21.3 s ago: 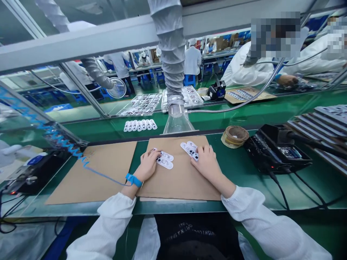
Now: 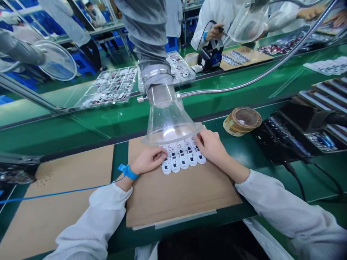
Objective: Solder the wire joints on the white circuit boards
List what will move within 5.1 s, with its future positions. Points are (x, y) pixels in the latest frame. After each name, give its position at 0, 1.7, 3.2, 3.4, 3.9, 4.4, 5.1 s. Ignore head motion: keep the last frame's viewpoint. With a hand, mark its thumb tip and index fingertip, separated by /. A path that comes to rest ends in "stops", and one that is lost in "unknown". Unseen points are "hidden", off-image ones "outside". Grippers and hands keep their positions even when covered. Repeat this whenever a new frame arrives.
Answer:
black soldering iron: (332, 118) hidden (244, 178) (243, 178) (242, 179) (241, 179) (239, 179)
left hand: (166, 157)/(167, 158) (164, 150)/(161, 154) (161, 151)/(157, 154) (162, 151)/(157, 154) (162, 151)/(157, 154) (162, 151)/(158, 155) (163, 151)/(160, 154)

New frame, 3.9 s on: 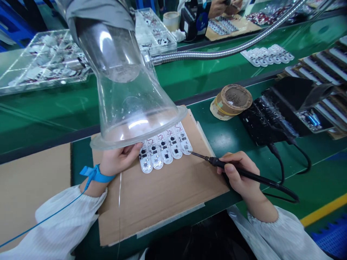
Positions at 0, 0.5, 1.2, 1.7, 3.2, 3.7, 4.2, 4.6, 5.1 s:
black soldering iron: (231, 168) (231, 167) (228, 167) (214, 136) (213, 143) (212, 144) (212, 143) (208, 145) (212, 141)
thin solder wire: (121, 180) (121, 180) (120, 180) (95, 185) (114, 182) (115, 181) (114, 181) (114, 181) (110, 182)
left hand: (139, 145)/(132, 149) (139, 145)/(134, 150) (140, 145)/(137, 149) (112, 144)/(103, 153) (129, 143)/(128, 140) (130, 143)/(128, 139) (131, 142)/(131, 140) (130, 143)/(129, 141) (125, 140)/(123, 146)
right hand: (223, 166)/(222, 162) (224, 166)/(223, 161) (222, 167)/(220, 162) (203, 127)/(204, 138) (202, 137)/(203, 139) (201, 137)/(201, 140) (202, 137)/(202, 140) (196, 139)/(197, 142) (200, 134)/(200, 139)

